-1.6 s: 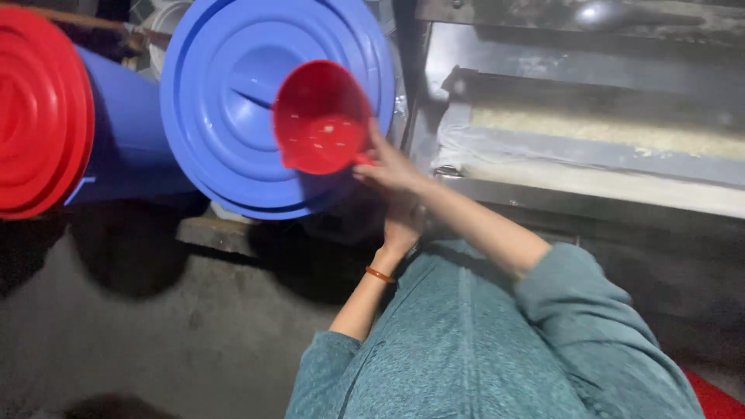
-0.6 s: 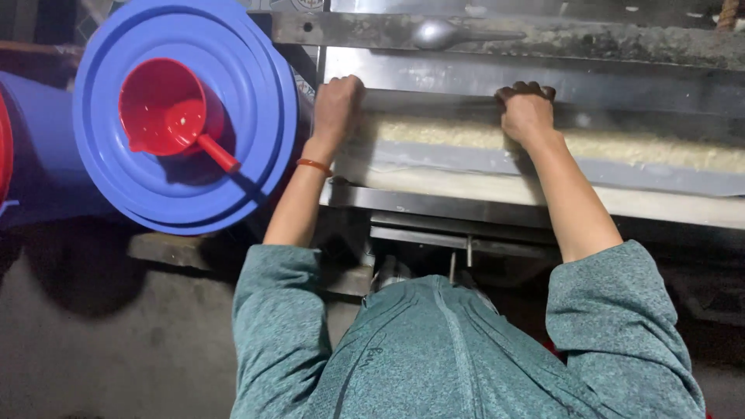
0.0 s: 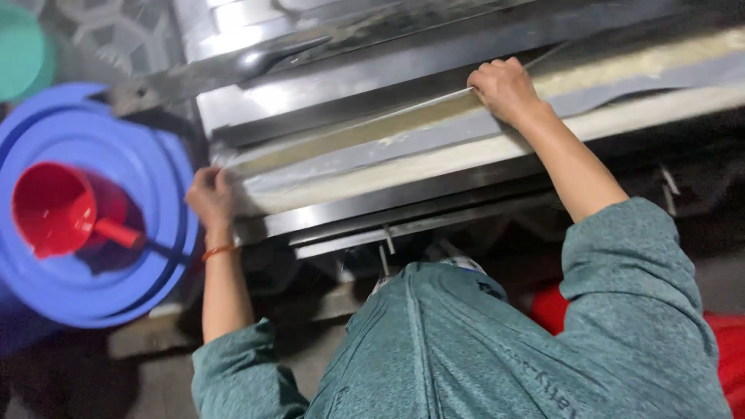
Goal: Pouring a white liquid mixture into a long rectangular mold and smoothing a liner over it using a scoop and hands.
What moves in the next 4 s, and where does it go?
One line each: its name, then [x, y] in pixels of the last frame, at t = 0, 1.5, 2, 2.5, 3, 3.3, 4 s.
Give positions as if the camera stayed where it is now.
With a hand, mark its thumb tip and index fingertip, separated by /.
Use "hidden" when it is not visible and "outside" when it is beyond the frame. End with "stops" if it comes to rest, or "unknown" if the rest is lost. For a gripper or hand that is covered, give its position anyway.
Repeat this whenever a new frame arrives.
white cloth liner: [477, 111] [501, 140] [463, 139] [418, 138] [426, 137] [423, 135] [438, 116]
left hand: [221, 173]/[221, 172] [196, 207]/[209, 205] [191, 185]/[181, 166] [247, 210]/[244, 213] [240, 204]/[247, 204] [232, 198]/[238, 196] [217, 158]/[217, 155]
right hand: [474, 87]/[471, 87] outside unknown

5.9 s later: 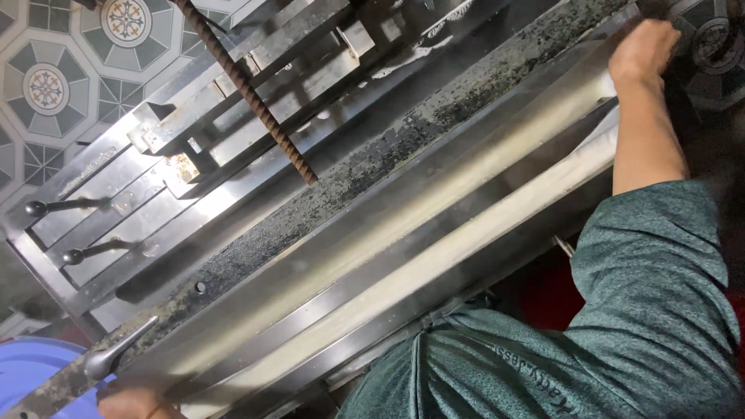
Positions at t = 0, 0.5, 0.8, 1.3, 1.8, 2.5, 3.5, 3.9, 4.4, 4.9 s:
white cloth liner: [390, 227] [410, 225] [372, 230] [302, 283] [284, 293] [299, 289] [371, 244] [372, 232] [381, 227] [384, 222]

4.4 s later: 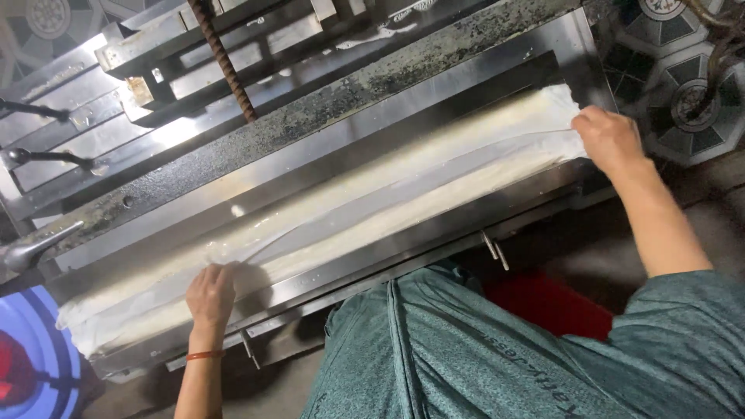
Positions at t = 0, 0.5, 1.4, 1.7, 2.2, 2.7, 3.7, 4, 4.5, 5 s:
white cloth liner: [338, 196] [342, 191] [398, 176] [414, 176] [404, 180] [378, 187] [344, 193] [336, 198] [313, 214] [276, 232]
left hand: [223, 271]/[234, 265] [310, 203]/[315, 191] [512, 78]/[508, 90] [536, 86]/[553, 64] [475, 91]/[475, 96] [418, 136]/[421, 136] [284, 198]/[293, 194] [299, 235]/[307, 228] [209, 276]/[208, 268] [101, 309]/[97, 311]
right hand: [588, 131]/[578, 123] [572, 92]/[566, 97] [510, 134]/[506, 126] [583, 99]/[580, 94] [549, 80]/[540, 78] [572, 70]/[571, 67] [610, 81]/[603, 82] [606, 112]/[595, 109] unknown

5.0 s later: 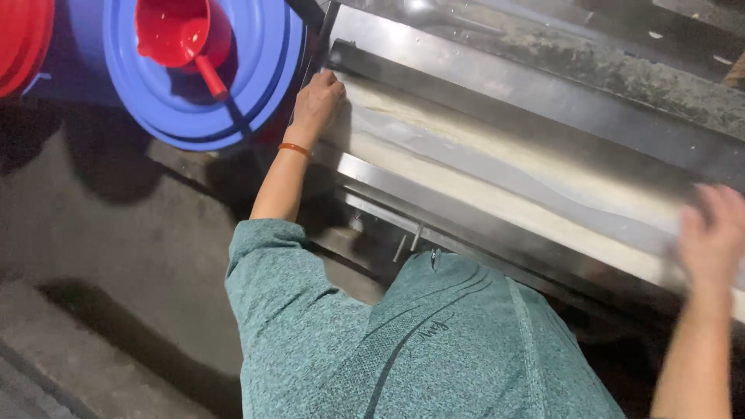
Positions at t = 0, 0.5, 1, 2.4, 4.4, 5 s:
white cloth liner: [530, 175] [534, 176] [520, 174] [557, 201] [509, 173] [526, 164]
left hand: [335, 95]/[333, 94] [325, 83]/[327, 85] [306, 82]/[305, 85] [286, 100]/[283, 96] [303, 63]/[302, 62] [304, 71]/[293, 67]

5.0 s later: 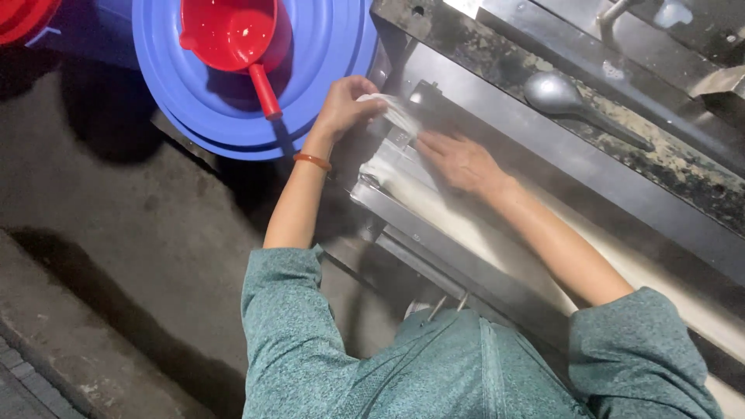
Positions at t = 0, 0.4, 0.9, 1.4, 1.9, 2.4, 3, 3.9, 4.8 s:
white cloth liner: [588, 233] [615, 252] [610, 240] stops
white cloth liner: [536, 279] [536, 279] [536, 279] [570, 271] [569, 275] [574, 284] [573, 283] [657, 348] [676, 361]
left hand: [387, 107]/[376, 100] [417, 128]/[418, 118] [412, 158]/[412, 124] [377, 162]/[367, 152] [442, 218]/[439, 219] [368, 176]/[370, 177] [359, 171]/[369, 176] [431, 201]/[409, 178] [654, 343]/[665, 309]
right hand: [440, 161]/[415, 141] [434, 152]/[425, 150] [498, 207]/[479, 187] [408, 194]/[392, 184] [471, 233]/[460, 221] [620, 322]/[606, 306] [626, 334]/[613, 317] [567, 325]/[594, 304] outside

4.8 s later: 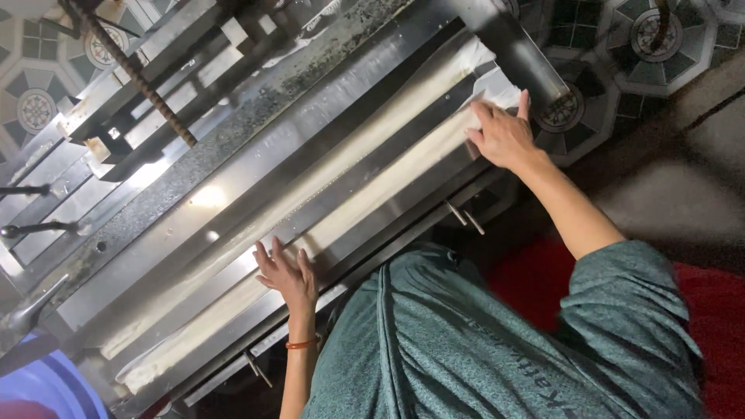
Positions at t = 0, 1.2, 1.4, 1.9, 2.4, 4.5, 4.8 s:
white cloth liner: [314, 186] [302, 189] [300, 191] [299, 191] [297, 197] hidden hidden
long steel press bar: hidden hidden hidden hidden hidden [257, 205] [277, 196]
left hand: [301, 249]/[275, 235] [322, 235]/[308, 219] [318, 241]/[305, 225] [283, 279]/[273, 270] [265, 305]/[239, 305] [145, 300]/[161, 295] [145, 281]/[150, 275]
right hand: [466, 133]/[472, 103] [473, 90]/[454, 68] [471, 83]/[454, 70] [484, 34]/[492, 36] [457, 111]/[447, 101] unknown

